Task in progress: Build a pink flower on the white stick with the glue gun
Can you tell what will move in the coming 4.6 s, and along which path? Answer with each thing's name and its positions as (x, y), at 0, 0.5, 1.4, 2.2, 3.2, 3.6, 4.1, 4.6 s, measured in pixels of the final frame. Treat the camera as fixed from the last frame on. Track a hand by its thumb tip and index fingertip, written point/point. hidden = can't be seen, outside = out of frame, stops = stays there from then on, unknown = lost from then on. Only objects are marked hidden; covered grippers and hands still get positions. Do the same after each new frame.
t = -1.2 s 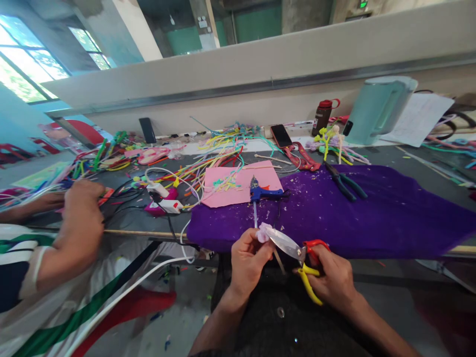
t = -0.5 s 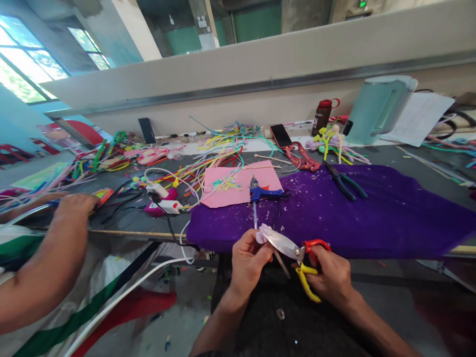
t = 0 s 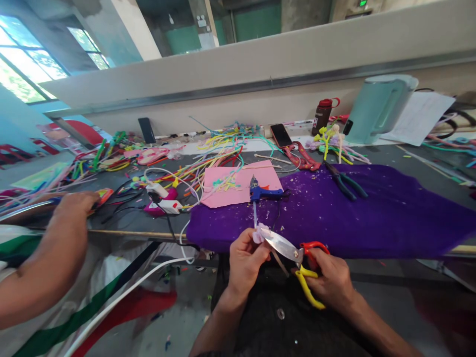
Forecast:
right hand: (302, 269)/(305, 259) (304, 286)/(310, 275) (296, 273)/(307, 267) (294, 270)/(301, 261) (298, 272)/(301, 258) (294, 275)/(302, 261) (295, 272)/(300, 256) (296, 275)/(302, 260)

